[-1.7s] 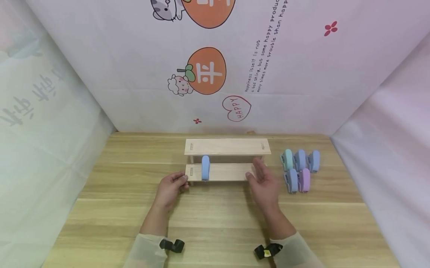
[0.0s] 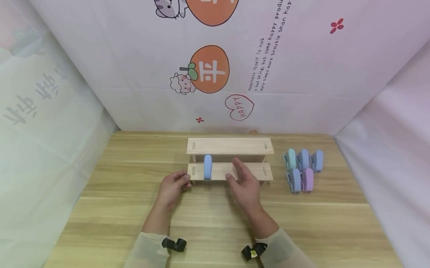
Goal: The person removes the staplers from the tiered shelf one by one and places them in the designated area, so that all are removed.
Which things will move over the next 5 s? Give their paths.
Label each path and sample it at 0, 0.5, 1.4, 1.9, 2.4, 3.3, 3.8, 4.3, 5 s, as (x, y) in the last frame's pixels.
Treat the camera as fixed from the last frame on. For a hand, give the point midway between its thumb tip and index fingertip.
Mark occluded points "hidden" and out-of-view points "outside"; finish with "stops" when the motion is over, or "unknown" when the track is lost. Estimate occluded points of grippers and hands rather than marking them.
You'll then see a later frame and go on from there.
light blue stapler: (208, 167) (208, 167) (208, 167) (208, 167) (208, 166) (209, 166) (208, 168) (212, 169) (217, 168)
right hand: (235, 167) (228, 167) (215, 169) (212, 167) (211, 167) (213, 165) (213, 168) (217, 168) (222, 168)

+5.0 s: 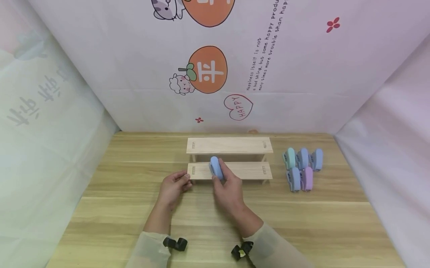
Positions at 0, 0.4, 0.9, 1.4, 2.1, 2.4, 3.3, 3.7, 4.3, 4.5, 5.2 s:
light blue stapler: (216, 167) (219, 168) (229, 166) (233, 165) (241, 165) (242, 165) (249, 164) (253, 164) (261, 164) (263, 164) (273, 166)
right hand: (221, 167) (224, 167) (233, 165) (238, 165) (246, 164) (247, 165) (255, 163) (259, 163) (267, 163) (268, 164) (279, 166)

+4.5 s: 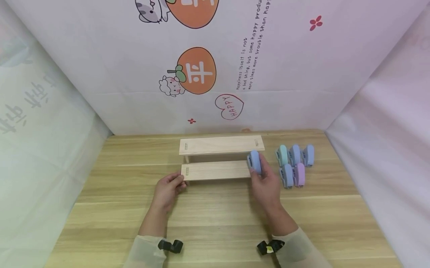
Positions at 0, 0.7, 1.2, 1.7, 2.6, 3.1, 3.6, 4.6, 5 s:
light blue stapler: (255, 162) (265, 164) (271, 164) (279, 165) (291, 164) (298, 165) (304, 165) (322, 166) (320, 167)
right hand: (260, 161) (271, 164) (276, 163) (284, 164) (297, 164) (304, 164) (311, 165) (328, 165) (327, 167)

